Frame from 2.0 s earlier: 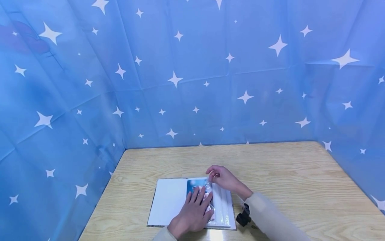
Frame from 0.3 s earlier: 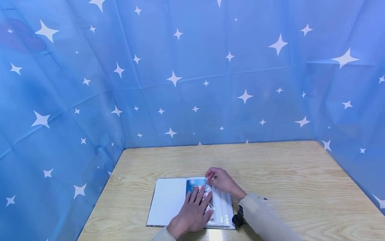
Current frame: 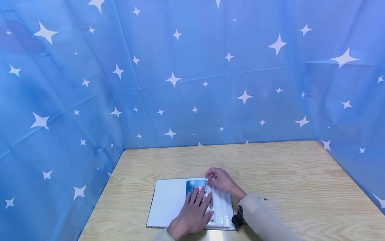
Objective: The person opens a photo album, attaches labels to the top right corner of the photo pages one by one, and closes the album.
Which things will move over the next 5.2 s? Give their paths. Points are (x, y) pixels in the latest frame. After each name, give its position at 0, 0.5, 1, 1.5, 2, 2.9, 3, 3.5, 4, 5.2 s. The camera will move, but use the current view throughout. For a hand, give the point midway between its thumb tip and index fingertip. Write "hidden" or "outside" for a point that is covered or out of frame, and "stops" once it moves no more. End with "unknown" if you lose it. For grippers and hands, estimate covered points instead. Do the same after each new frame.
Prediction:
clear sticker sheet: hidden (261, 208) (261, 208) (261, 208) (261, 208) (261, 208) (261, 208) (263, 226) (260, 222) (256, 222)
right hand: (212, 180) (213, 179) (213, 179) (214, 178) (224, 179) (255, 193) (256, 193) (258, 195) (258, 194) (256, 196)

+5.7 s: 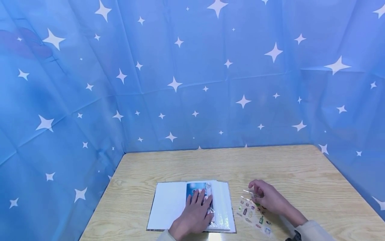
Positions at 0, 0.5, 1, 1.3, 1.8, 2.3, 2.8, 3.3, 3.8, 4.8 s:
clear sticker sheet: (256, 214) (255, 212) (255, 206) (255, 204) (256, 205) (254, 209) (260, 204) stops
right hand: (255, 194) (256, 191) (256, 186) (255, 185) (254, 187) (253, 192) (236, 189) (221, 191) (219, 193) (220, 195)

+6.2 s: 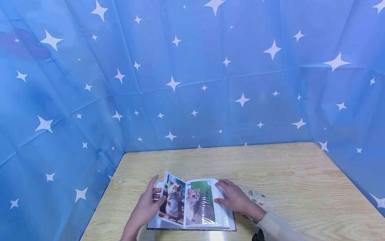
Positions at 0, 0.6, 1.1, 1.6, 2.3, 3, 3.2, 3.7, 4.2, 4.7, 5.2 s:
clear sticker sheet: (256, 202) (256, 202) (256, 202) (256, 202) (256, 202) (254, 210) (254, 210) (255, 209) (250, 208) (247, 209) (246, 213)
left hand: (167, 186) (161, 191) (161, 193) (162, 194) (164, 193) (177, 190) (182, 190) (195, 192) (208, 192) (228, 185) (238, 183)
right hand: (220, 193) (220, 193) (221, 190) (241, 186) (255, 194) (255, 195) (255, 195) (256, 192) (255, 187) (251, 185) (244, 189)

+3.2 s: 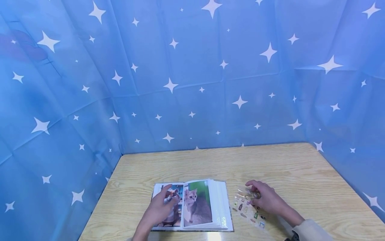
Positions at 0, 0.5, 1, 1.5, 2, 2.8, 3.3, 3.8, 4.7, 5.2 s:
clear sticker sheet: (250, 209) (250, 207) (246, 206) (243, 204) (241, 207) (238, 209) (238, 211) (235, 213) (233, 213) (230, 211)
left hand: (180, 191) (193, 193) (206, 193) (226, 186) (235, 183) (235, 184) (236, 185) (236, 186) (236, 186) (232, 186)
right hand: (252, 195) (253, 192) (252, 187) (248, 185) (241, 189) (241, 187) (240, 188) (240, 189) (241, 192) (244, 189)

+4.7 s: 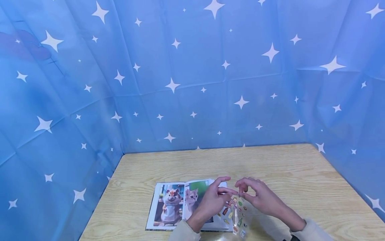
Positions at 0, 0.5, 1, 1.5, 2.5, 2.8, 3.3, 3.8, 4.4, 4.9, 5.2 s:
clear sticker sheet: (235, 214) (232, 212) (237, 210) (243, 211) (260, 209) stops
small pale sticker: (241, 194) (241, 192) (241, 190) (242, 190) (242, 189) (241, 188) (237, 188) (226, 186) (211, 184) (197, 183) (190, 183)
left hand: (237, 186) (234, 186) (235, 187) (238, 188) (246, 197) (240, 194) (222, 189) (204, 195) (194, 205) (195, 211) (195, 211)
right hand: (242, 192) (245, 190) (247, 188) (247, 187) (248, 187) (247, 187) (242, 186) (231, 185) (216, 184) (201, 181) (195, 181)

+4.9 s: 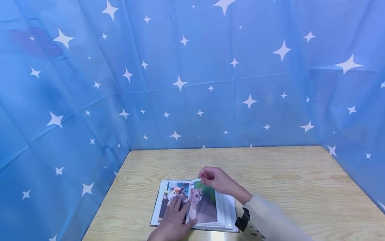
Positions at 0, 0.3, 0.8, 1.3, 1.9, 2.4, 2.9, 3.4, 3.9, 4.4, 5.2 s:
small pale sticker: (202, 182) (195, 182) (187, 183) stops
right hand: (206, 181) (200, 180) (192, 181) (190, 182) (191, 183) (190, 184) (192, 184) stops

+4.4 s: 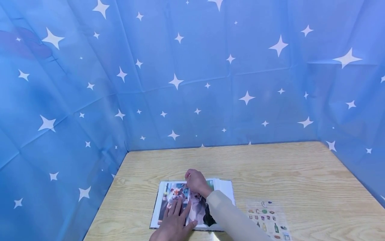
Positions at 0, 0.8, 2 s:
right hand: (191, 182) (192, 181) (205, 182)

